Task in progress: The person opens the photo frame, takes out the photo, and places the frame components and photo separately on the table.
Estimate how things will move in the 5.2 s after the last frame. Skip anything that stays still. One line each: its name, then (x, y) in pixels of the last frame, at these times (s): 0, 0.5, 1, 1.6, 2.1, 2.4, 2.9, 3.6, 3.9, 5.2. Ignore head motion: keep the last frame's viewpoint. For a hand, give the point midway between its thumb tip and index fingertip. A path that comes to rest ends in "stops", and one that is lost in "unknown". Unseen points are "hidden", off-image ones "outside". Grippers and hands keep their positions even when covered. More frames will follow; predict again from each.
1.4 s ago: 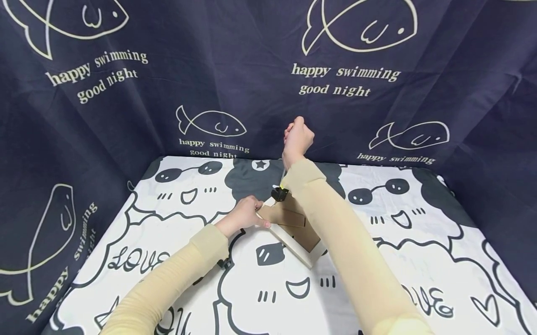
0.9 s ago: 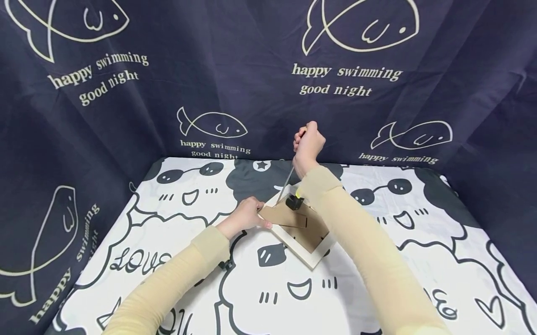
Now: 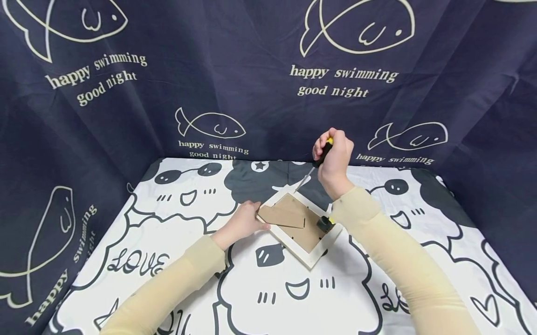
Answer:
black and yellow screwdriver: (316, 164) (324, 156) (318, 161) (300, 179) (297, 183) (296, 184) (296, 183) (301, 182) (304, 182) (316, 185)
left hand: (270, 216) (272, 227) (303, 254) (321, 271) (318, 268) (319, 265) (318, 264) (317, 265) (315, 267) (301, 264)
right hand: (333, 136) (326, 145) (310, 163) (295, 182) (291, 185) (290, 187) (291, 187) (296, 187) (299, 187) (312, 188)

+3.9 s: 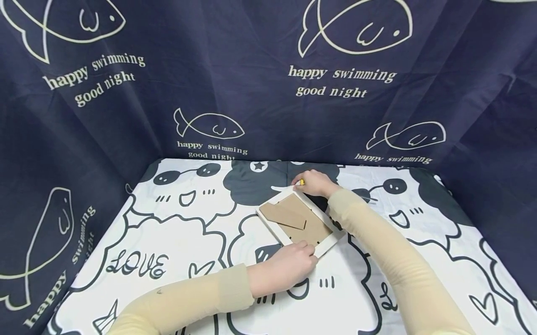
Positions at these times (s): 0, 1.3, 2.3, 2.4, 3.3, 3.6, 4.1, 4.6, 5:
black and yellow screwdriver: (303, 182) (315, 185) (323, 186) (323, 186) (331, 191) (333, 192) (336, 195) (339, 198) (339, 200)
left hand: (315, 267) (300, 264) (287, 261) (286, 260) (274, 252) (273, 248) (271, 244) (270, 243) (267, 239)
right hand: (298, 187) (311, 188) (319, 191) (320, 192) (328, 198) (330, 199) (332, 202) (334, 204) (336, 207)

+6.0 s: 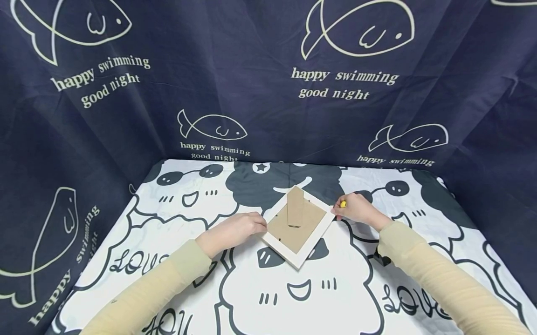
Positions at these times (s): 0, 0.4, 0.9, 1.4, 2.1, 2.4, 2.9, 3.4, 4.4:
black and yellow screwdriver: (344, 204) (345, 204) (349, 196) (369, 187) (363, 206) (349, 219) (331, 217) (324, 213) (324, 215)
right hand: (342, 212) (342, 213) (342, 202) (367, 170) (410, 199) (395, 215) (371, 214) (363, 210) (362, 212)

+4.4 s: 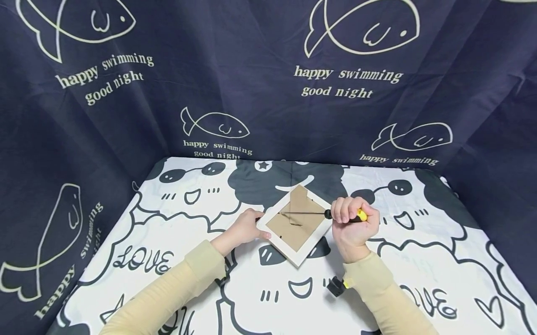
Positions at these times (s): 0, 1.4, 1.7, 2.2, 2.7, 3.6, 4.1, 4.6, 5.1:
black and yellow screwdriver: (326, 214) (299, 181) (290, 174) (283, 172) (277, 137) (293, 179) (310, 189) (330, 179) (334, 164)
right hand: (364, 211) (316, 158) (301, 144) (292, 134) (283, 132) (307, 152) (332, 169) (343, 149) (334, 150)

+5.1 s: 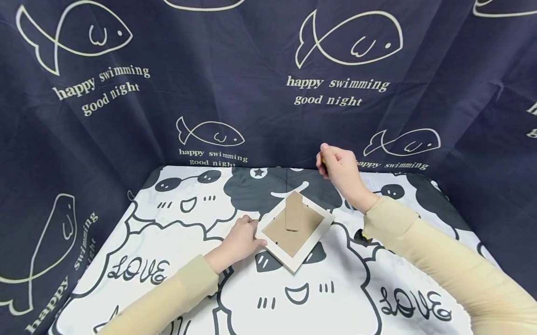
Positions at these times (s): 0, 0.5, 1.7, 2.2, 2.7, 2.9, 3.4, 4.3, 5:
black and yellow screwdriver: (326, 169) (323, 171) (313, 191) (307, 191) (306, 190) (306, 190) (307, 191) (312, 192) (318, 193)
left hand: (267, 232) (273, 236) (303, 264) (304, 265) (303, 265) (303, 265) (302, 265) (300, 266) (298, 266)
right hand: (325, 155) (316, 172) (309, 195) (304, 193) (302, 194) (302, 194) (304, 195) (310, 197) (314, 198)

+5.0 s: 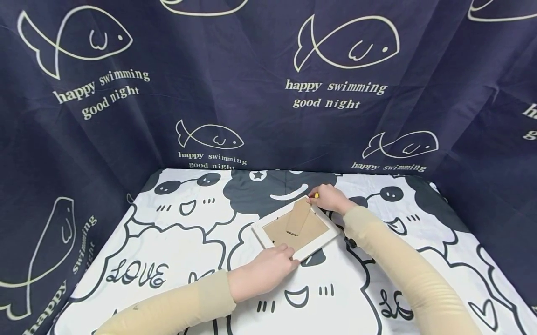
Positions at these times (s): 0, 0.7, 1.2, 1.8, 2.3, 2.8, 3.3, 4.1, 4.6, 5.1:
black and yellow screwdriver: (317, 195) (321, 197) (325, 198) (330, 200) (333, 202) (336, 204) (339, 206) (342, 210) stops
left hand: (297, 268) (295, 265) (292, 264) (289, 260) (285, 260) (281, 257) (280, 256) (272, 252) (270, 248) (265, 241)
right hand: (313, 200) (317, 201) (321, 203) (324, 204) (327, 203) (331, 205) (334, 209) (338, 215) stops

